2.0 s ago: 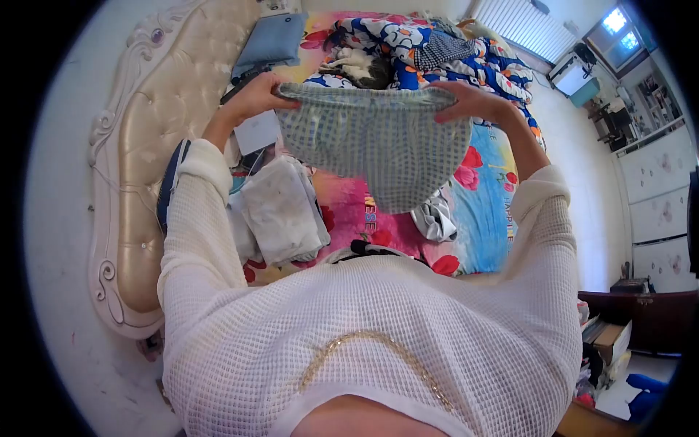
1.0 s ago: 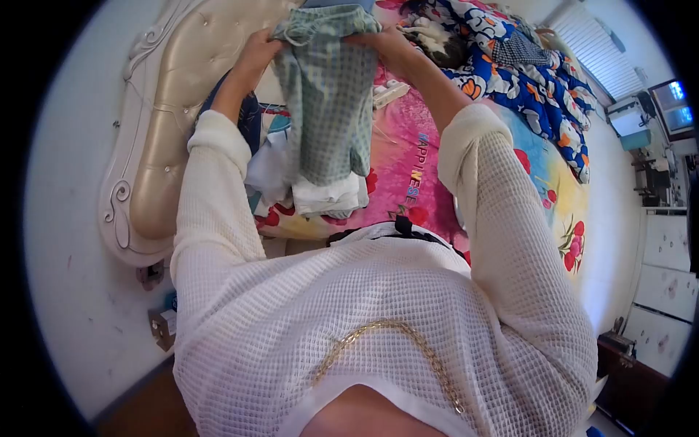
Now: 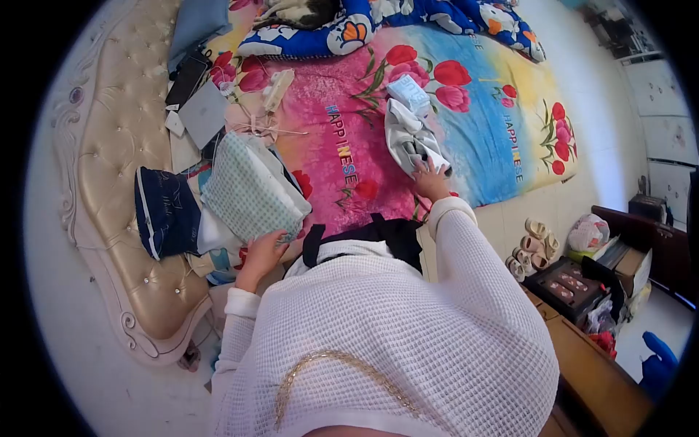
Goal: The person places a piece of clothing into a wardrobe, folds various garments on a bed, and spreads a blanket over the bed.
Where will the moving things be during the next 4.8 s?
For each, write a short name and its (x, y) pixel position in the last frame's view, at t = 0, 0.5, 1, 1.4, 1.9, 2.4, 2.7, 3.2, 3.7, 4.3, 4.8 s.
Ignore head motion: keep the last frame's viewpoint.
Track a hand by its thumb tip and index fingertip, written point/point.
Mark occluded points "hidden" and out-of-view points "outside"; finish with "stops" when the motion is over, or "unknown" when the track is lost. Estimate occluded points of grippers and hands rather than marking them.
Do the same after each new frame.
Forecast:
green checked garment: (251, 191) (231, 168) stops
light gray garment: (413, 140) (380, 139) (328, 175) (293, 208) (300, 169) (328, 188) (322, 192) (275, 172) (246, 229) (249, 205) (256, 182)
left hand: (286, 245)/(283, 233) (328, 173)/(318, 141) (267, 166)/(286, 151) (209, 205)/(244, 185) (224, 192)/(221, 177) (259, 213)/(265, 203) (261, 221)/(267, 215) (251, 245)/(242, 222) (217, 240)/(204, 225) (254, 256)/(236, 237) (266, 203)/(253, 186)
right hand: (416, 179)/(414, 173) (436, 65)/(427, 50) (332, 173)/(325, 164) (348, 236)/(333, 218) (378, 168)/(376, 153) (388, 153)/(383, 147) (368, 148)/(352, 146) (308, 129)/(276, 114) (242, 242)/(203, 219) (277, 250)/(258, 242) (313, 221)/(303, 202)

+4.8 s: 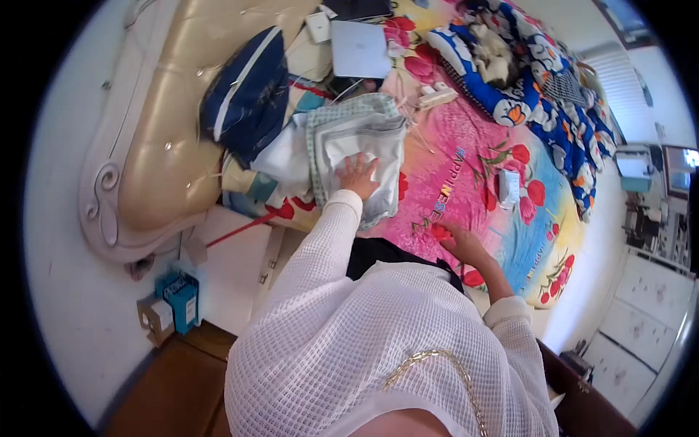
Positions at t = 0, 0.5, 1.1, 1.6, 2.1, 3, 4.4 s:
pink cap: (400, 90) (400, 90) (400, 90) (399, 87) (366, 50) (344, 63) (344, 63)
light blue plastic packet: (509, 188) (509, 188) (509, 188) (509, 188) (509, 188) (513, 179) (431, 111)
left hand: (379, 184)/(377, 159) (375, 170)/(368, 144) (392, 136)/(383, 116) (395, 149)/(391, 127) (395, 150)/(391, 129) (402, 144)/(395, 128) (394, 148)/(392, 128)
right hand: (441, 242)/(440, 221) (410, 228)/(420, 204) (373, 182)/(384, 182) (386, 94)/(390, 94) (397, 39)/(386, 40) (500, 165)/(515, 166) (517, 93)/(516, 93)

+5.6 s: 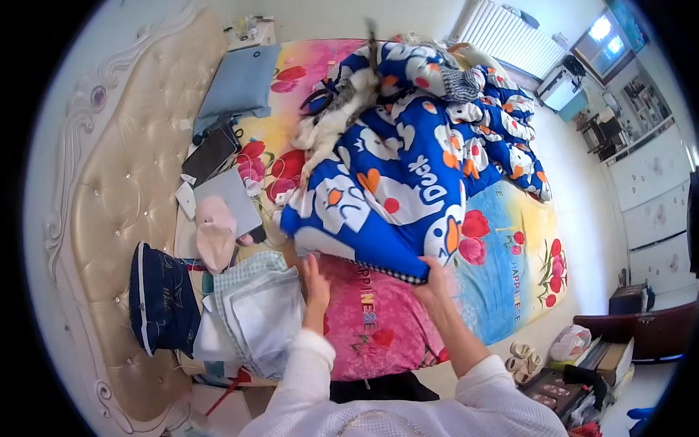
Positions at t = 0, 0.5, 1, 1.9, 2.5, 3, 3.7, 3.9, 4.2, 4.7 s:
blue duck-print blanket: (415, 153) (443, 145) (415, 172) (414, 194) (409, 170) stops
left hand: (312, 259)/(307, 254) (334, 180)/(330, 175) (337, 283)/(338, 291) (336, 302)/(325, 296) (319, 328)/(320, 322) (438, 333)/(440, 334) (510, 299)/(509, 304) (546, 285)/(545, 286) (567, 261)/(565, 260) (550, 242)/(548, 243)
right hand: (423, 253)/(420, 250) (459, 210)/(456, 207) (423, 274)/(421, 269) (421, 323)/(424, 312) (423, 356)/(427, 348) (503, 391)/(501, 391) (563, 360)/(562, 360) (581, 344)/(579, 347) (594, 326)/(593, 326) (607, 260)/(606, 260)

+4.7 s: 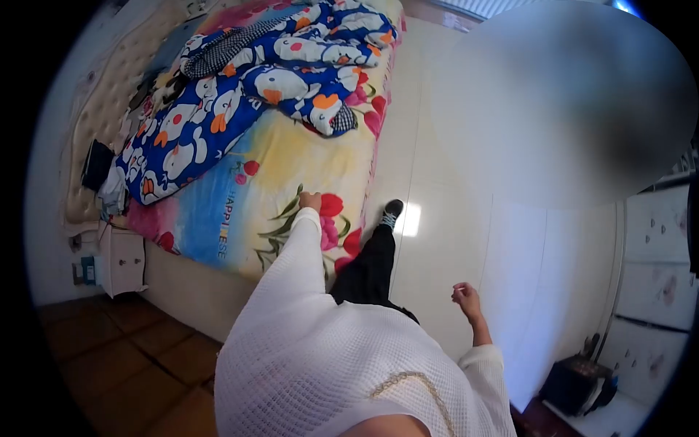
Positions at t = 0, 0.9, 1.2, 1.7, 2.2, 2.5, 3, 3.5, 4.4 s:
blue duck-print blanket: (240, 93) (260, 34) (275, 14) (290, 59) (286, 43) outside (274, 26) (250, 51) (258, 35)
left hand: (316, 193)/(312, 194) (354, 45)/(343, 44) (258, 71)/(249, 89) (269, 198)/(261, 206) (352, 48)/(336, 54) outside/(298, 1) outside/(343, 7) (322, 93)/(317, 91) (370, 57)/(351, 72)
right hand: (457, 289)/(455, 288) (359, 73)/(354, 65) (359, 22)/(346, 26) (377, 68)/(372, 72) (364, 15)/(369, 10) (361, 2)/(349, 3) (302, 6)/(286, 1) (321, 38)/(313, 46) outside

